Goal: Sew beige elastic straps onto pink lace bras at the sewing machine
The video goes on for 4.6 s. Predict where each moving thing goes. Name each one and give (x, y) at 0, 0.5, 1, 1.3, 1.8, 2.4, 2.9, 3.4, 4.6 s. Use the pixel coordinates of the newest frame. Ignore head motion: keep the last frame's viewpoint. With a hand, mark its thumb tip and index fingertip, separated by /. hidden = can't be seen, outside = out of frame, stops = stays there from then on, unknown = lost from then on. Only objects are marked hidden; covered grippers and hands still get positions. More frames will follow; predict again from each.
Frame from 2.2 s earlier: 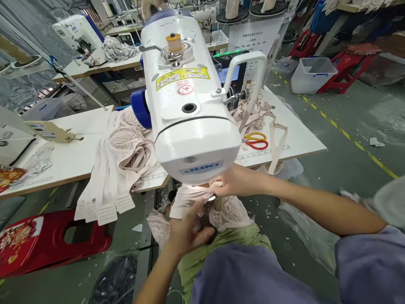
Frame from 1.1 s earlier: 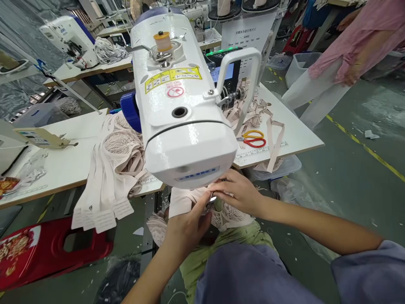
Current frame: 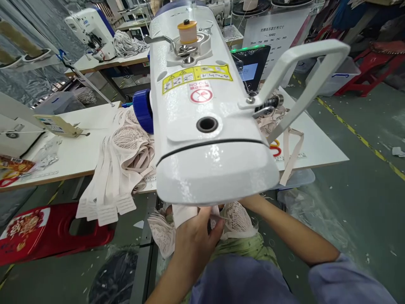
pink lace bra: (218, 218) (221, 220) (221, 220) (222, 219) (219, 221) (249, 236) (228, 228) (225, 229) (224, 228)
left hand: (217, 217)/(213, 198) (219, 217)/(210, 194) (218, 219)/(210, 195) (217, 219)/(211, 195) (226, 226)/(202, 201) (237, 262)/(237, 237) (218, 216)/(219, 228) (220, 223)/(224, 236) (212, 216)/(213, 224)

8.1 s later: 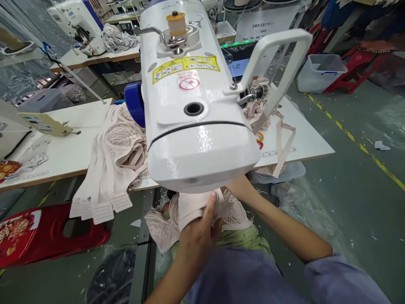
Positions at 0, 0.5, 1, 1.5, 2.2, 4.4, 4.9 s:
pink lace bra: (216, 209) (216, 209) (218, 209) (217, 210) (215, 210) (263, 245) (256, 227)
left hand: (217, 218)/(212, 193) (213, 212)/(208, 191) (207, 215)/(204, 191) (210, 216)/(196, 192) (212, 215)/(200, 191) (250, 215)/(247, 214) (235, 216)/(234, 207)

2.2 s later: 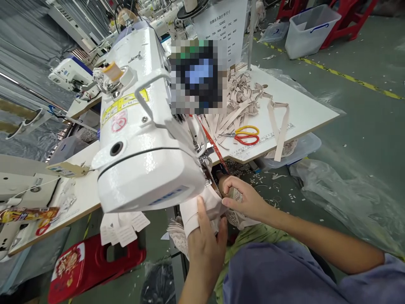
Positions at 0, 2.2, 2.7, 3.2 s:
pink lace bra: (218, 211) (278, 236) (268, 218) (243, 207)
beige elastic strap: (282, 133) hidden (286, 133) (255, 210)
left hand: (218, 217)/(199, 197) (255, 208)/(256, 207) (241, 213)/(241, 202) (265, 230)/(258, 239)

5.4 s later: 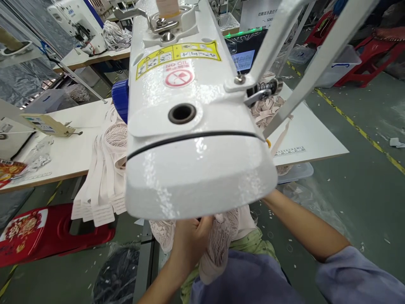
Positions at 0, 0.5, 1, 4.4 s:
pink lace bra: (221, 236) (223, 234) (226, 227) (218, 221)
left hand: (209, 206)/(215, 198) (209, 204)/(217, 199) (210, 206)/(216, 200) (194, 200)/(193, 202)

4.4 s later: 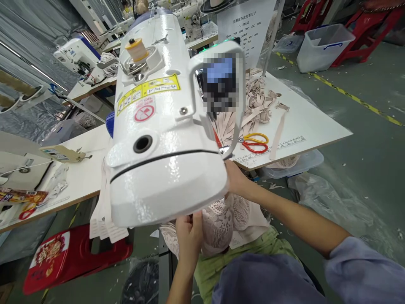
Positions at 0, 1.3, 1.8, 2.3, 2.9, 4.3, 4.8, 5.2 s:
pink lace bra: (225, 224) (287, 269) (244, 240) (245, 235) (246, 247) (239, 221) (237, 225) (243, 245)
beige elastic strap: hidden (235, 194) (286, 202) (265, 217) (235, 239) (220, 240) (219, 241) (226, 224)
left hand: (198, 206)/(198, 208) (250, 238)/(247, 242) (202, 246)/(195, 255) (184, 228)/(185, 218) (233, 247)/(239, 245) (217, 239)/(218, 244) (215, 237)/(221, 241) (219, 239)/(225, 236)
right hand: (207, 174)/(204, 173) (232, 190)/(239, 190) (301, 155)/(288, 155) unknown

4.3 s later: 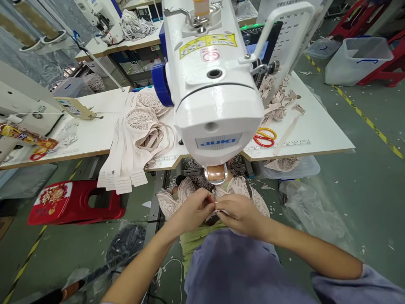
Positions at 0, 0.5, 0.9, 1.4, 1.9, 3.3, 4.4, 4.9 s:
pink lace bra: (235, 194) (234, 195) (235, 210) (239, 212) (237, 212) (230, 200) (236, 199) (238, 198)
beige elastic strap: (215, 205) (216, 204) (225, 193) (225, 195) (226, 197) (218, 177) hidden hidden
left hand: (213, 204)/(213, 208) (213, 200)/(216, 205) (216, 203)/(222, 202) (220, 199)/(223, 200) (223, 196)/(224, 196) (208, 184)/(215, 176) (212, 181)/(217, 176) (212, 181)/(216, 175)
right hand: (218, 210)/(218, 218) (219, 207)/(214, 212) (228, 187)/(224, 192) (229, 195)/(228, 203) (227, 199)/(226, 206) (227, 177)/(217, 172) (223, 167)/(211, 160) unknown

